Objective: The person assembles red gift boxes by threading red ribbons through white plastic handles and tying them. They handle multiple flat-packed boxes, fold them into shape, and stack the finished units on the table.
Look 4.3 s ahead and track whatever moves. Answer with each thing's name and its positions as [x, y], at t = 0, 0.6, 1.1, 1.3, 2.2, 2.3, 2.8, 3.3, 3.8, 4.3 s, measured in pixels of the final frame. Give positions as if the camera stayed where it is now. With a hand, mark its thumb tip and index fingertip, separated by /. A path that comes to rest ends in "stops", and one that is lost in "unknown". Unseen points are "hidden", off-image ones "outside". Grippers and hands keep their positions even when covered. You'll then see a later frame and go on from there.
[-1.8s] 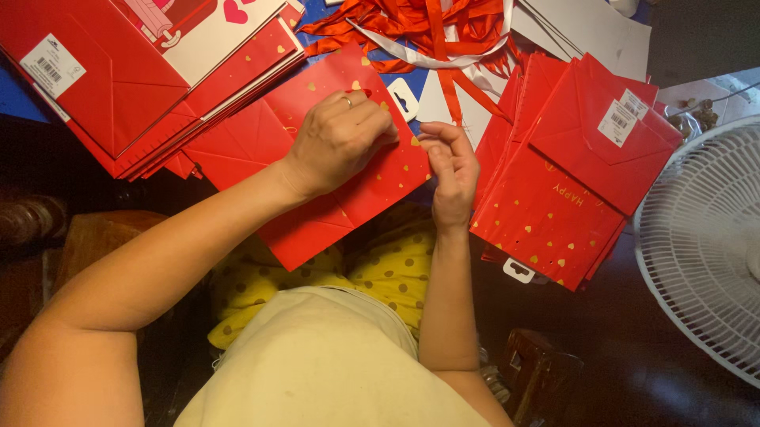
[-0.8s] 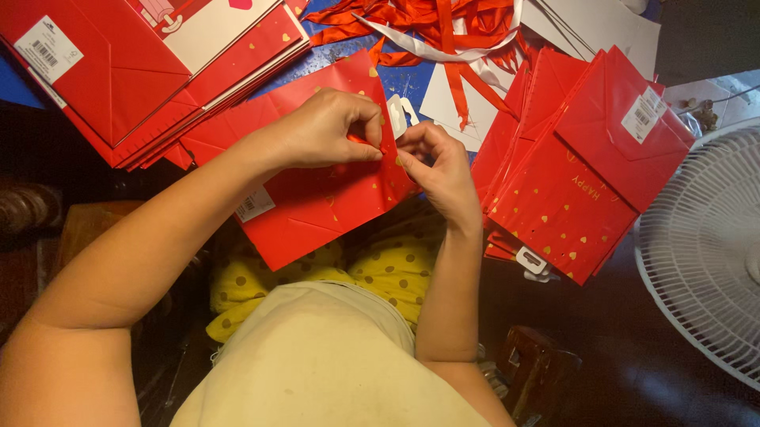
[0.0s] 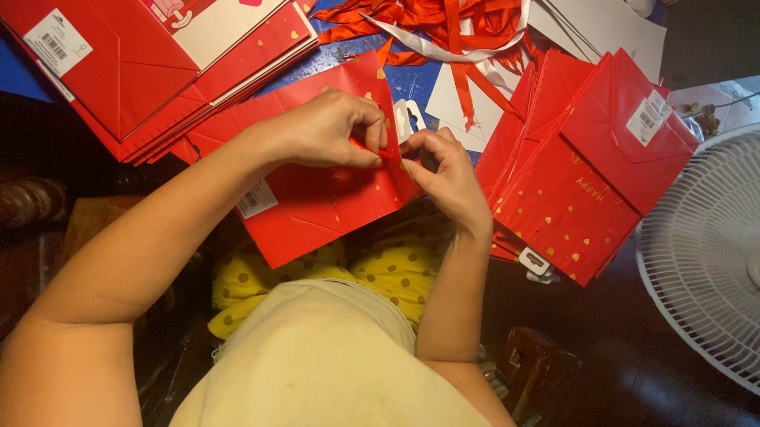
red gift bag with gold hearts: [303, 166] [303, 166] [314, 163] [317, 166] [318, 165] [318, 165] [316, 167] [324, 164] stops
red ribbon handle: [360, 146] [359, 147] [334, 175] [338, 191] [329, 181] [329, 181] [336, 174] [349, 171] [354, 166] [354, 163]
left hand: [372, 164]/[363, 153] [373, 169]/[365, 160] [377, 110]/[368, 94] [379, 116]/[369, 104] [387, 128]/[380, 108] [383, 121]/[376, 108] [387, 125]/[375, 105] [384, 124]/[376, 112] [383, 135]/[377, 121] [383, 133]/[377, 117]
right hand: [404, 165]/[404, 153] [405, 162]/[406, 151] [438, 121]/[420, 140] [437, 114]/[420, 128] [409, 120]/[410, 127] [409, 120]/[410, 127] [416, 120]/[410, 132] [407, 160]/[405, 143] [400, 133]/[398, 123] [394, 134]/[395, 119]

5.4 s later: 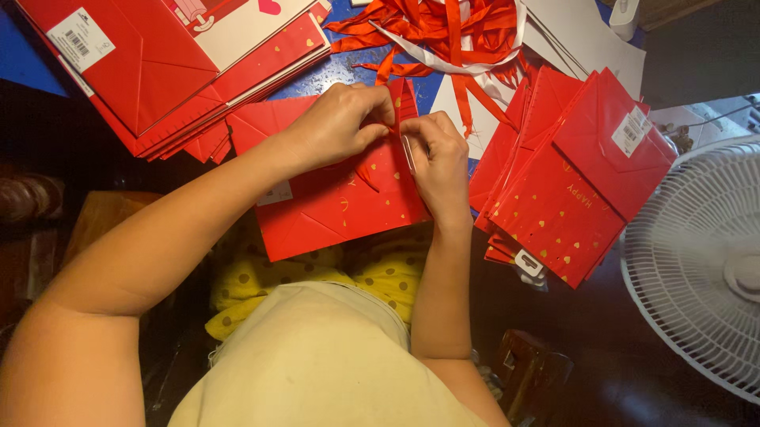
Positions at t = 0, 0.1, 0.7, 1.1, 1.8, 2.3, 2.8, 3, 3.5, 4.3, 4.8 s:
red gift bag with gold hearts: [329, 170] [330, 170] [336, 172] [335, 169] [412, 104] [410, 93] [406, 94] [405, 97] [402, 94] [398, 95] [395, 107]
red ribbon handle: [363, 168] [364, 168] [340, 139] hidden hidden hidden hidden hidden hidden hidden hidden
left hand: [384, 133]/[384, 120] [385, 132]/[387, 119] [383, 95]/[397, 87] outside outside/[545, 418] outside outside outside/[509, 423] [450, 371]/[467, 363] [380, 89]/[386, 70] [386, 191]/[390, 122]
right hand: [408, 134]/[404, 126] [409, 136]/[406, 128] [450, 118]/[421, 115] [405, 134]/[413, 112] [500, 126]/[510, 107] [451, 198]/[492, 174] [415, 106]/[427, 91] [413, 110]/[428, 96] [405, 112]/[426, 90] [400, 113]/[419, 89] [444, 144]/[451, 122]

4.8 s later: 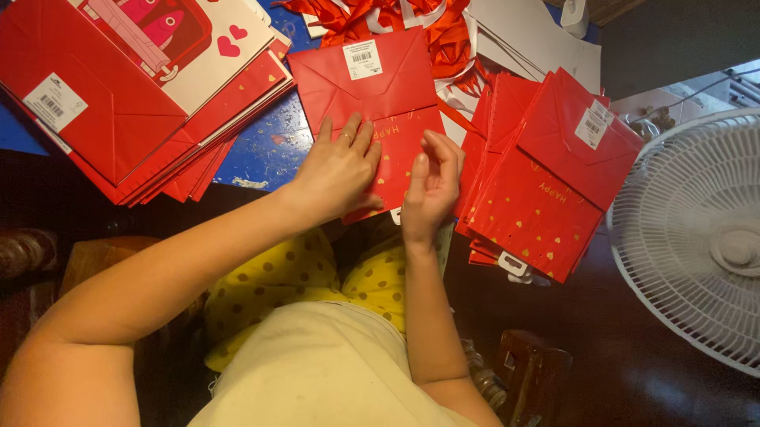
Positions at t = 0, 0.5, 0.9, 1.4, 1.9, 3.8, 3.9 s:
left hand: [374, 206]/[370, 140] [340, 112]/[345, 91] [359, 114]/[356, 113] [363, 113]/[360, 112] [377, 115]/[368, 114] unknown
right hand: [423, 155]/[427, 133] [388, 135]/[395, 116] [397, 119]/[399, 99] [387, 131]/[396, 103] [401, 113]/[405, 111] [378, 120]/[380, 121] [379, 119]/[380, 121]

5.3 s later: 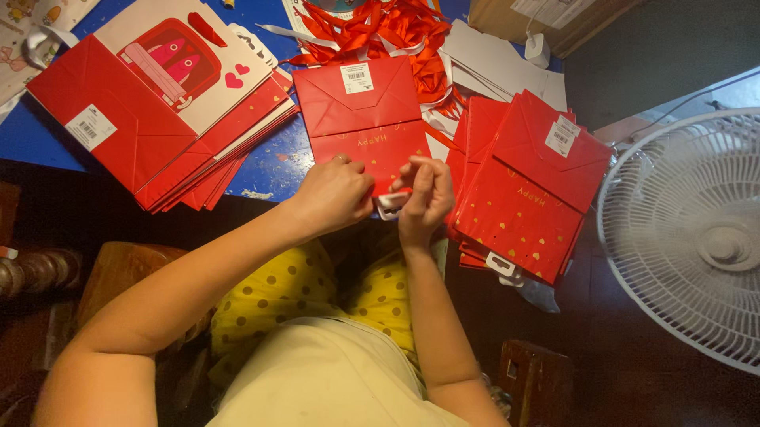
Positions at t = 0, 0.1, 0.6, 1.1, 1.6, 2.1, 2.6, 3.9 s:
red gift bag with gold hearts: [366, 130] [364, 126] [394, 124] [375, 104] [369, 111] [345, 132] [354, 133] [379, 147]
white cardboard insert: hidden hidden hidden hidden hidden [542, 59] [501, 61] [501, 61]
left hand: [366, 200]/[357, 190] [368, 186]/[358, 183] [371, 102]/[365, 106] [361, 61]/[375, 56] [330, 65]/[339, 63] [287, 41]/[301, 39] [322, 49]/[328, 46] [341, 97]/[351, 105]
right hand: [426, 167]/[412, 162] [429, 187]/[413, 181] [364, 159]/[358, 145] [346, 99]/[341, 70] [362, 133]/[353, 112] [523, 102]/[521, 105] [493, 108]/[490, 86] [411, 197]/[414, 190]

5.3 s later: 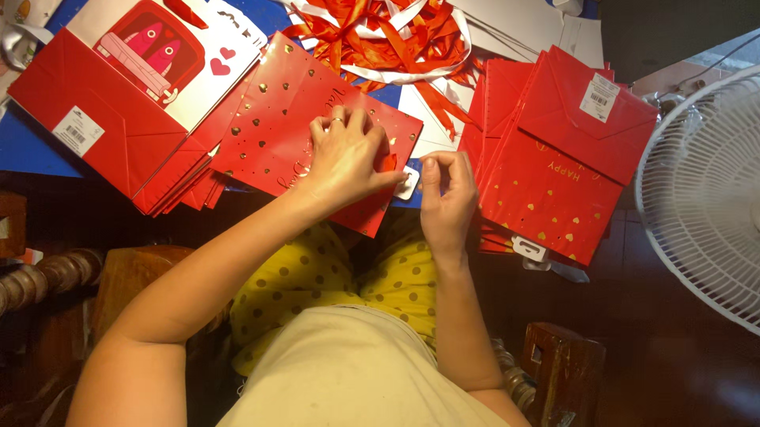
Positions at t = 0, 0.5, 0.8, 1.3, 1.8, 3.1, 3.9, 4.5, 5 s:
red ribbon handle: [387, 163] [374, 163] [386, 172] [389, 180] [392, 168] [343, 128] [343, 133] [357, 132] [343, 124]
left hand: [399, 178]/[376, 148] [378, 164]/[370, 160] [378, 179]/[372, 173] [389, 161]/[392, 155] [382, 157]/[390, 140] [379, 143]/[375, 135] [366, 123]/[367, 121] [380, 193]/[383, 150] [376, 194]/[376, 104]
right hand: [427, 158]/[424, 161] [390, 168]/[395, 146] [388, 168]/[393, 143] [396, 170]/[406, 133] [393, 169]/[408, 130] [391, 162]/[401, 141] [386, 156]/[397, 149] [394, 160]/[400, 149] [393, 160]/[400, 145]

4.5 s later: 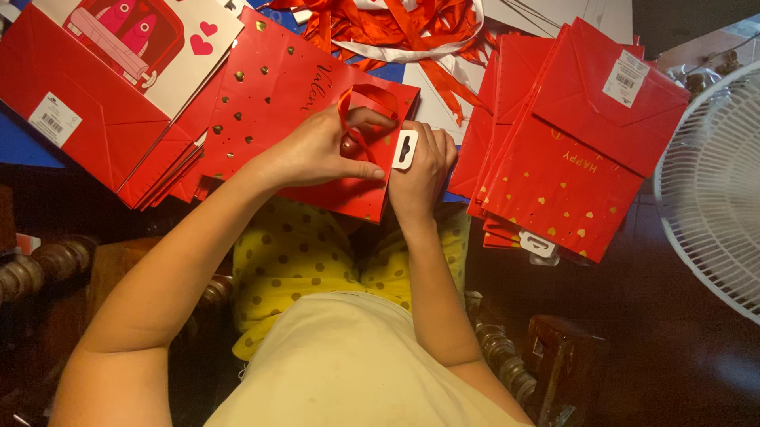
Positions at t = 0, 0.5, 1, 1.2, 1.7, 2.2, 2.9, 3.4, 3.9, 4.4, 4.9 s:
red gift bag with gold hearts: [309, 119] [309, 117] [310, 116] [306, 107] [302, 100] [302, 102] [304, 104] [307, 107] [312, 108] stops
red ribbon handle: [356, 114] [341, 105] [381, 123] [345, 84] [344, 84] [340, 85] [340, 87] [347, 89] [342, 91] stops
left hand: [380, 179]/[384, 133] [376, 179]/[377, 83] [377, 159]/[370, 145] [361, 113]/[352, 105] [370, 140]/[364, 130] [365, 141]/[364, 134] [362, 146]/[357, 138] [367, 152]/[363, 140] [368, 142]/[363, 137] [369, 133]/[364, 131] [364, 115]/[359, 115]
right hand: [395, 142]/[402, 130] [394, 143]/[402, 126] [396, 145]/[403, 127] [387, 150]/[393, 135] [374, 157]/[381, 145] [373, 162]/[380, 152] [380, 155]/[380, 149] [382, 149]/[389, 139] [388, 149]/[398, 151] [389, 151]/[397, 151] [395, 143]/[400, 143]

